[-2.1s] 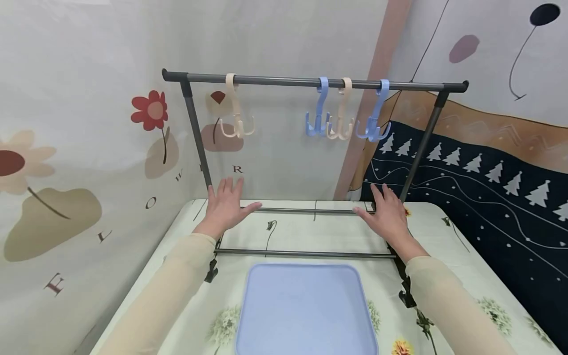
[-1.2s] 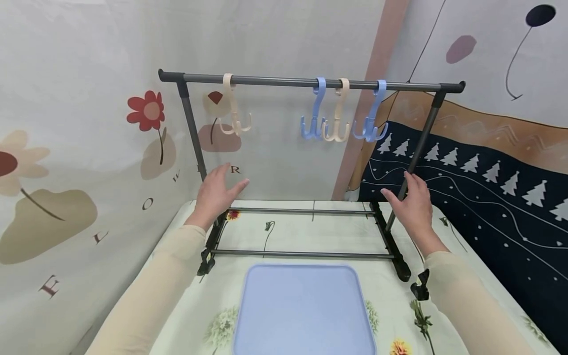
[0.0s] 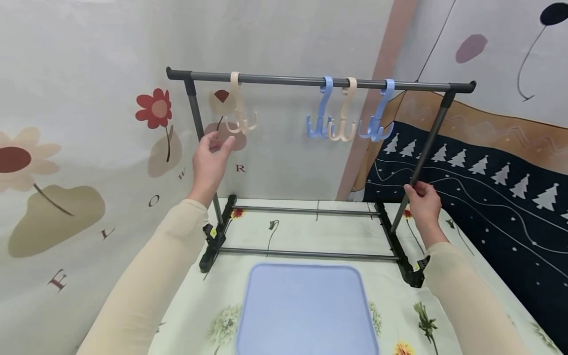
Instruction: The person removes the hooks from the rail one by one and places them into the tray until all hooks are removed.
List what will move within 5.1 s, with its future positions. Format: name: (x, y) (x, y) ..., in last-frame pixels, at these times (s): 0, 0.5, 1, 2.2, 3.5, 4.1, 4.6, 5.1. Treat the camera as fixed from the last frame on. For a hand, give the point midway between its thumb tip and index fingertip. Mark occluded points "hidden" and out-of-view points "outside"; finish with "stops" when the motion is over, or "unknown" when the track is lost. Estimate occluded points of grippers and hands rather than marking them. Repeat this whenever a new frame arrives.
beige plastic multi-prong hook: (240, 106) (240, 106) (240, 106) (240, 99) (240, 82) (246, 108) (260, 148) (277, 182)
left hand: (216, 134) (214, 112) (223, 97) (232, 97) (233, 82) (237, 105) (254, 146) (272, 182)

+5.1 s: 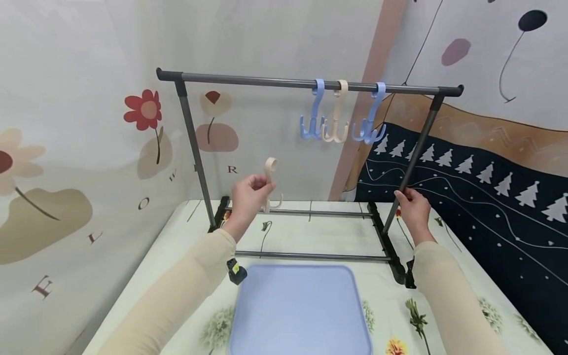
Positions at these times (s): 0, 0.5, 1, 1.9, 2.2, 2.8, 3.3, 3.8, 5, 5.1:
beige plastic multi-prong hook: (270, 184) (281, 209) (300, 230) (323, 259) (326, 265) (326, 273) stops
left hand: (265, 184) (276, 207) (296, 227) (317, 256) (321, 263) (320, 269) (309, 247) (302, 204) (295, 146) (296, 142)

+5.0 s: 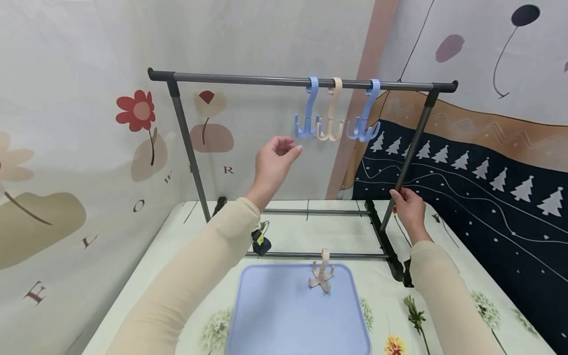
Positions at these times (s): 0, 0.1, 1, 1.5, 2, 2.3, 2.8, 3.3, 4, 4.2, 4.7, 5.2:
blue plastic multi-prong hook: (309, 109) (309, 109) (309, 109) (311, 101) (311, 100) (311, 100) (304, 95) (304, 104) (302, 108) stops
left hand: (290, 145) (291, 141) (301, 106) (302, 100) (304, 100) (305, 100) (297, 92) (296, 102) stops

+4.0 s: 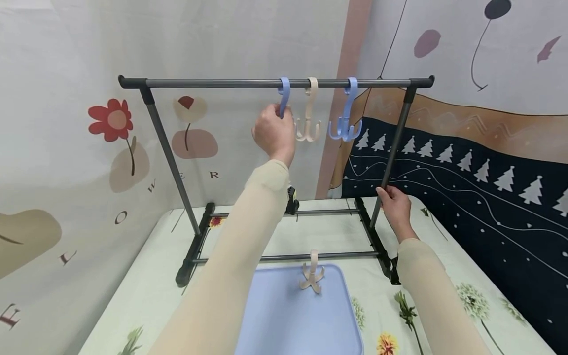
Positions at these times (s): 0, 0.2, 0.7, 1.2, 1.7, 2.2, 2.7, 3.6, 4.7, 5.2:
blue plastic multi-prong hook: (282, 109) (281, 110) (279, 106) (279, 109) (280, 109) (281, 109) (277, 99) (275, 107) (269, 98) (249, 120)
left hand: (278, 106) (276, 108) (276, 109) (276, 106) (274, 101) (275, 102) (272, 94) (269, 101) (263, 96) (244, 118)

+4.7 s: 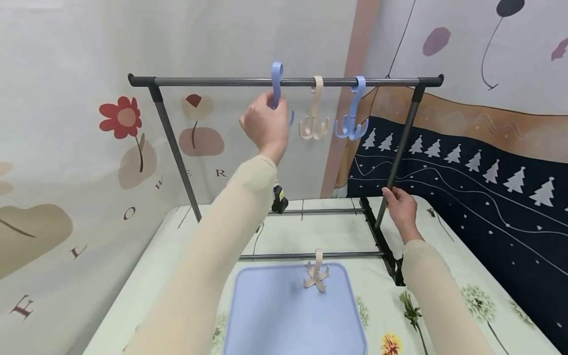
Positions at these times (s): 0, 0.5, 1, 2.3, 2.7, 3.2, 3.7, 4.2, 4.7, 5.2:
blue plastic multi-prong hook: (276, 97) (256, 118) (255, 173) (272, 263) (274, 271) stops
left hand: (270, 94) (251, 116) (249, 170) (267, 261) (269, 268) (255, 258) (224, 221) (177, 182) (172, 168) (175, 168)
right hand: (380, 187) (379, 188) (379, 189) (378, 190) (378, 190) (378, 190) (378, 191) (379, 205) (385, 186) (385, 145)

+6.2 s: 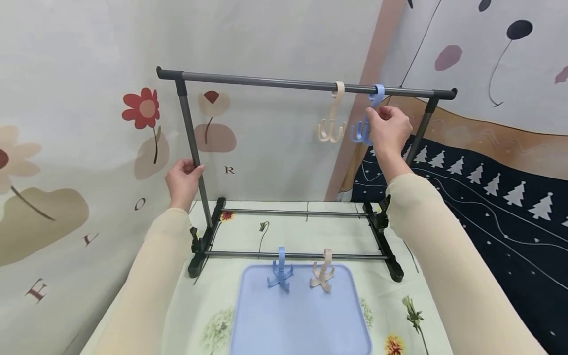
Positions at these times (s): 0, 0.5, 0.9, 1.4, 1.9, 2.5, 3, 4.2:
blue plastic multi-prong hook: (370, 114) (370, 112) (378, 101) (374, 111) (356, 157) (307, 237) (290, 276) (276, 306)
right hand: (368, 106) (365, 107) (373, 95) (369, 103) (348, 153) (296, 234) (280, 274) (266, 306)

